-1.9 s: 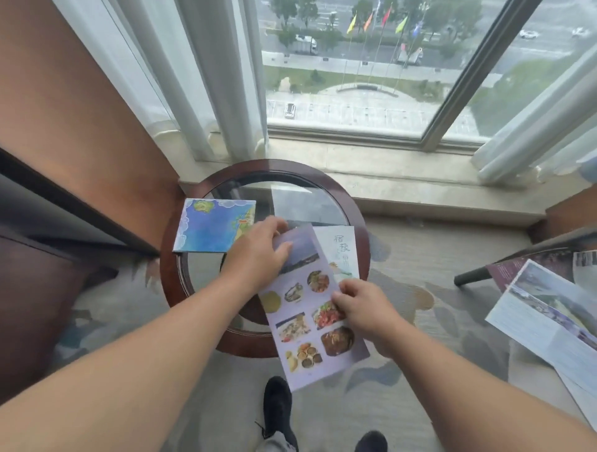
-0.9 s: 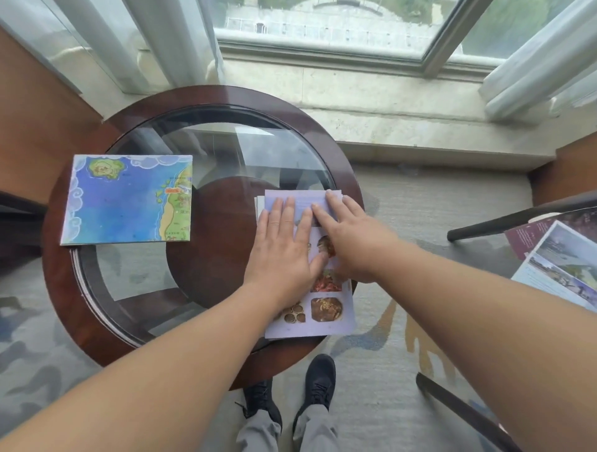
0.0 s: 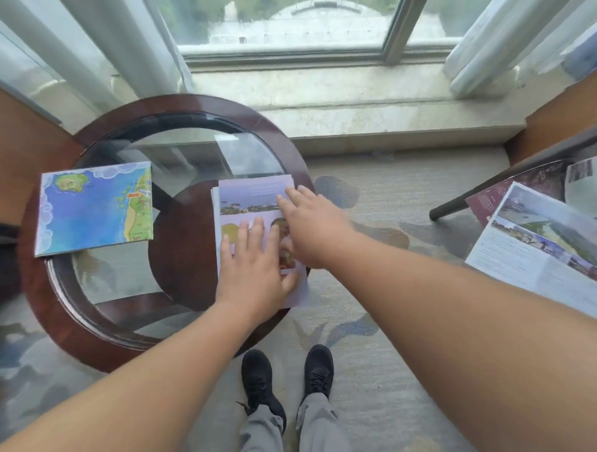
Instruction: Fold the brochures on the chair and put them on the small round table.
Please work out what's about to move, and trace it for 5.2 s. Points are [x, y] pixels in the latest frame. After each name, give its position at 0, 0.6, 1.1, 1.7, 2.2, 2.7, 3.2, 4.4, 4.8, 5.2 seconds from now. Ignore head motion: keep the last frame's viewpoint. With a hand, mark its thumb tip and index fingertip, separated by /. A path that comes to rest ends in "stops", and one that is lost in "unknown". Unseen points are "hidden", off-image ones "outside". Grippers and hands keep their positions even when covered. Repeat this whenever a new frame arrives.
horse statue brochure: [543, 247] [543, 247] [543, 247] [542, 262] [547, 263] outside outside outside outside outside
left hand: [300, 262]/[275, 222] [595, 276]/[583, 218] outside [580, 307]/[576, 274] [574, 306]/[567, 276] outside outside outside outside outside
right hand: [281, 233]/[280, 190] outside outside outside outside outside outside outside outside outside

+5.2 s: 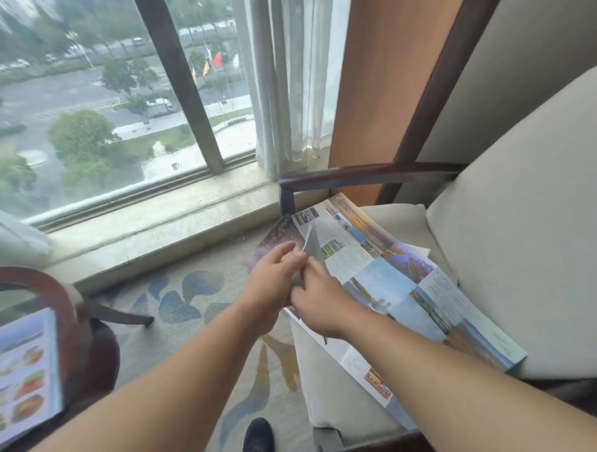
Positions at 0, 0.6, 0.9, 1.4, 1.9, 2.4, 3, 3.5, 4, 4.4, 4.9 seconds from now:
horse statue brochure: [312, 250] outside outside outside outside outside outside hidden hidden hidden hidden
colorful fields landscape brochure: [392, 280] [392, 280] [392, 280] [392, 280] [392, 280] [392, 280] [392, 280] [392, 280] [392, 280] [380, 275] [383, 284]
left hand: [304, 253]/[299, 244] [19, 318]/[31, 312] outside outside [25, 351]/[12, 326] [57, 382]/[29, 355] [78, 353]/[82, 315] [300, 358]/[307, 317] [390, 340]/[384, 306] [410, 333]/[392, 289] [387, 308]/[386, 308]
right hand: [286, 282]/[292, 244] [64, 316]/[89, 274] outside [23, 362]/[26, 345] [39, 371]/[26, 319] [47, 369]/[26, 318] [128, 333]/[151, 317] [357, 370]/[368, 355] [422, 349]/[433, 342] [410, 345]/[426, 342] [402, 347]/[430, 343]

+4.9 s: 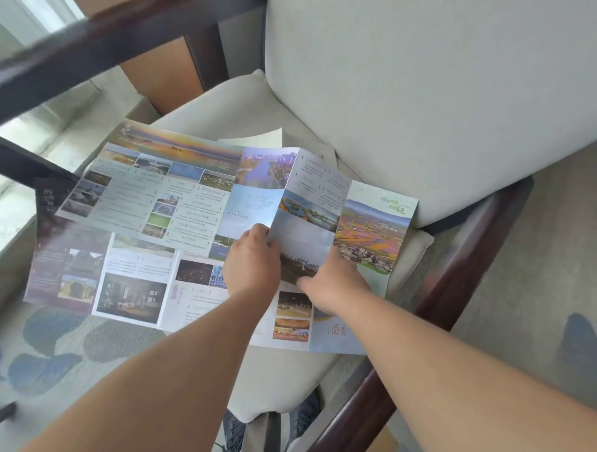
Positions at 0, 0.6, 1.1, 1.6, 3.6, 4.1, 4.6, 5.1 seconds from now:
colorful fields landscape brochure: [257, 205] [279, 177] [348, 108] outside hidden hidden hidden hidden
left hand: [265, 238]/[265, 238] [220, 180]/[227, 193] [356, 246]/[334, 117] [244, 72]/outside unknown
right hand: [302, 277]/[333, 248] [329, 251]/[321, 184] [444, 151]/[403, 68] [588, 46]/outside unknown

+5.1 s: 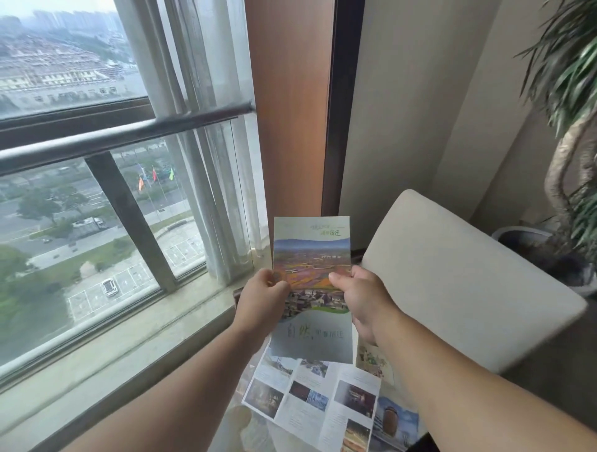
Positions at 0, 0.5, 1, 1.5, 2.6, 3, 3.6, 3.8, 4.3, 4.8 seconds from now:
colorful fields landscape brochure: [312, 289] [259, 302] outside outside outside outside stops
left hand: [282, 287]/[288, 285] [248, 297]/[247, 280] outside outside outside outside outside/[109, 449] outside/[196, 422] [344, 431]/[331, 401] [364, 426]/[344, 394]
right hand: [326, 273]/[332, 266] [281, 275]/[297, 263] [42, 439]/[48, 435] outside outside outside outside/[174, 426] [246, 428]/[258, 406] [365, 415]/[386, 409] [360, 396]/[373, 404]

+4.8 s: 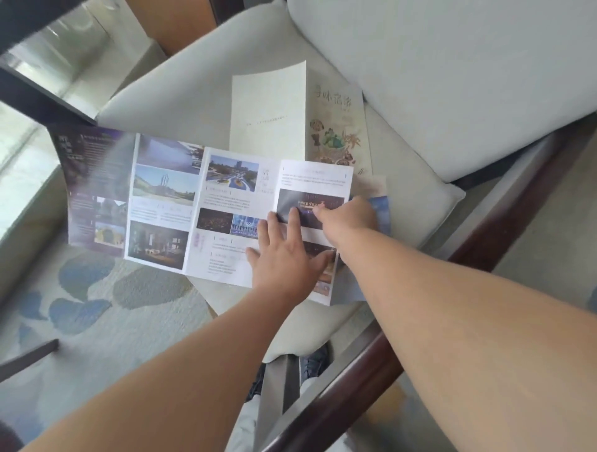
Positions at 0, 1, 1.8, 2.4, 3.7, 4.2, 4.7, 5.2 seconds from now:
maroon brochure with jar building cover: [229, 216] [255, 192] [45, 162] outside outside outside outside outside
left hand: [328, 246]/[291, 207] [149, 194]/[153, 182] unknown
right hand: [317, 204]/[339, 209] [241, 163]/[246, 177] unknown

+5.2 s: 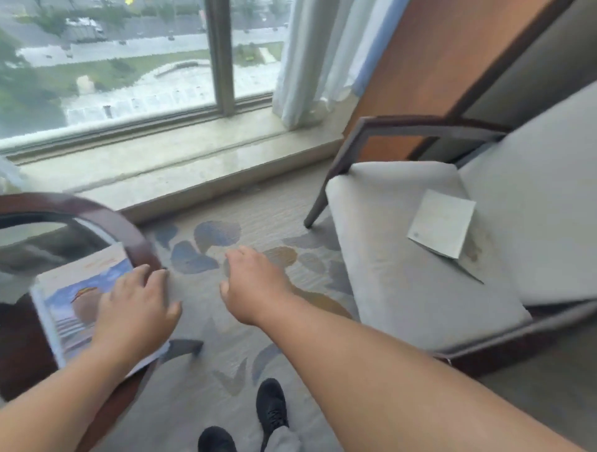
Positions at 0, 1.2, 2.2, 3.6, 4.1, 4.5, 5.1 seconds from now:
cream illustrated booklet: [448, 231] [448, 231] [472, 219] [59, 378] [110, 308] [107, 308] [109, 314]
left hand: [175, 304]/[160, 278] [480, 256]/[467, 237] [469, 224]/[470, 222] [31, 375]/outside [94, 302]/[50, 317] [100, 279]/[70, 259] [163, 324]/[109, 300]
right hand: [227, 277]/[228, 258] [507, 266]/[502, 258] [503, 234]/[500, 233] [56, 372]/[80, 316] [112, 304]/[122, 255] [81, 268]/[74, 241] [98, 276]/[86, 245]

